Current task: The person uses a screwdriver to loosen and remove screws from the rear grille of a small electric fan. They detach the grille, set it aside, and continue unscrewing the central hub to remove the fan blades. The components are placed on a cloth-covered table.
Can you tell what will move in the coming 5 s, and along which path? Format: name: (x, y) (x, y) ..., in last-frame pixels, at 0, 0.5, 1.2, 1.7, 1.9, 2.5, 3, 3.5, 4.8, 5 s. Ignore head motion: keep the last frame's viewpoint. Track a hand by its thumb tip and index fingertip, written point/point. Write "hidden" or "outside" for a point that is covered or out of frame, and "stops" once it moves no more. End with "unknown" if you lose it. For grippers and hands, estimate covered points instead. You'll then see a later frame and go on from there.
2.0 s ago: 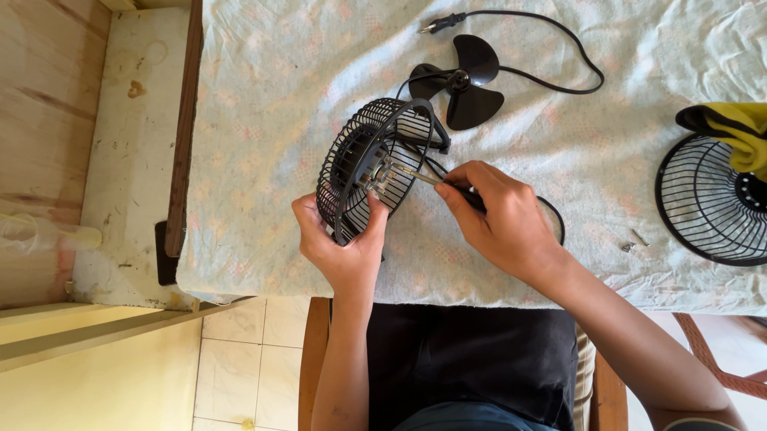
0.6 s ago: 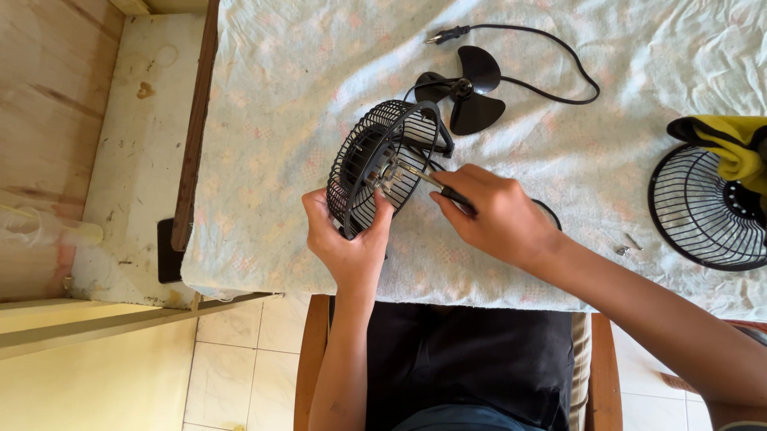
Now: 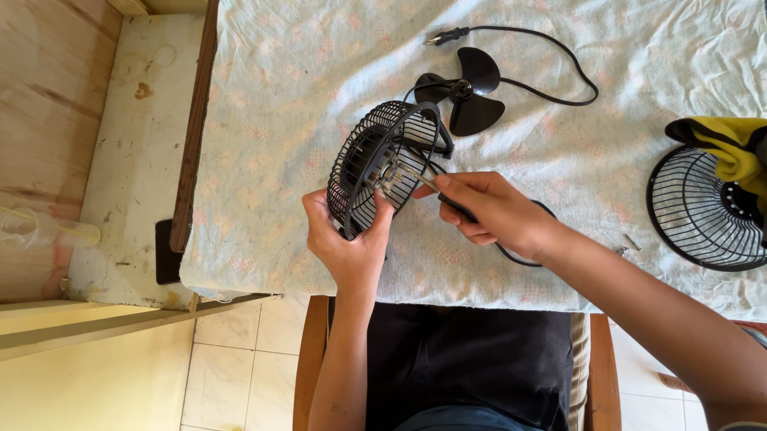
right hand: (440, 182)/(416, 198) (427, 210)/(428, 171) (426, 198)/(430, 184) (432, 210)/(420, 180) (443, 209)/(434, 172) (441, 187)/(425, 171) (432, 206)/(437, 168) (476, 199)/(437, 170) (472, 200)/(432, 165) (431, 199)/(419, 172)

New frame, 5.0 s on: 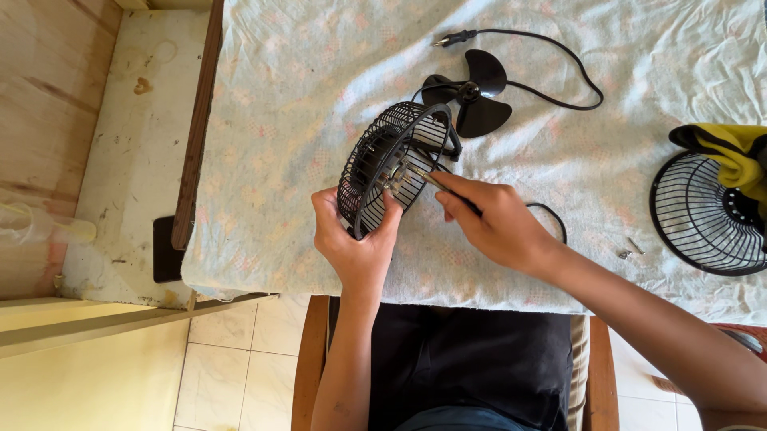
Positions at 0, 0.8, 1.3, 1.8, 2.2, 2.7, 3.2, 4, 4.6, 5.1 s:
right hand: (439, 199)/(426, 172) (472, 198)/(440, 164) (452, 181)/(422, 183) (444, 207)/(435, 172) (460, 205)/(435, 170) (451, 175)/(426, 194) (476, 205)/(441, 172) (446, 182)/(429, 176) (459, 202)/(439, 167) (435, 210)/(427, 184)

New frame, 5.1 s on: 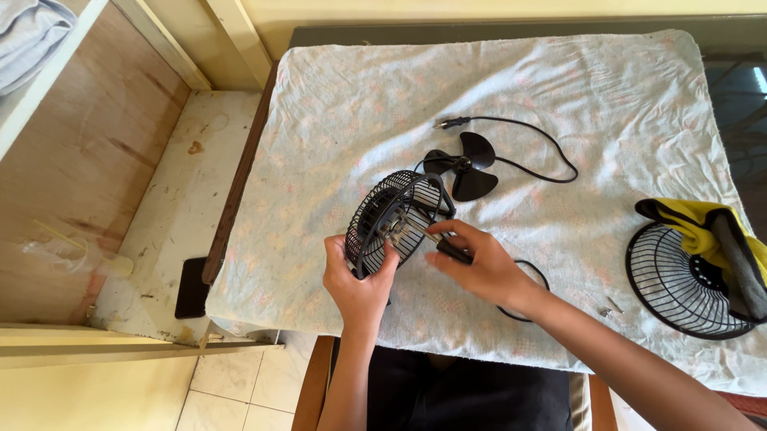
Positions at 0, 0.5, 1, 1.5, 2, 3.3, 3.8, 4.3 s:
right hand: (433, 260)/(428, 237) (462, 256)/(428, 223) (431, 248)/(417, 229) (471, 253)/(428, 222) (440, 245)/(424, 231) (441, 245)/(426, 237) (472, 251)/(431, 225) (437, 252)/(428, 230)

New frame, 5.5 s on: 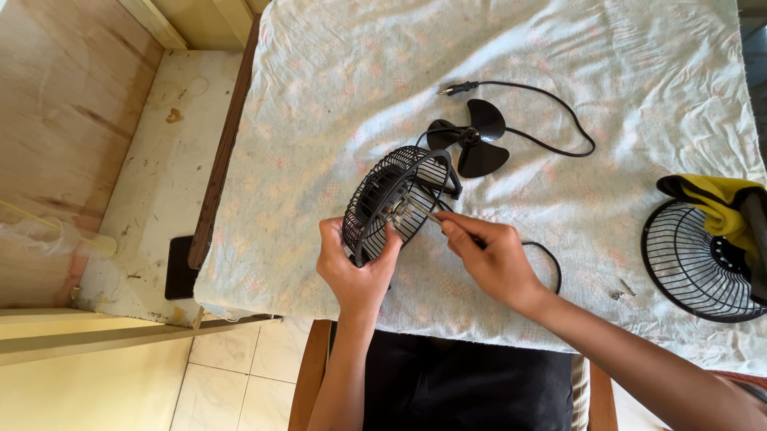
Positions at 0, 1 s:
right hand: (446, 228)/(434, 215) (456, 242)/(435, 208)

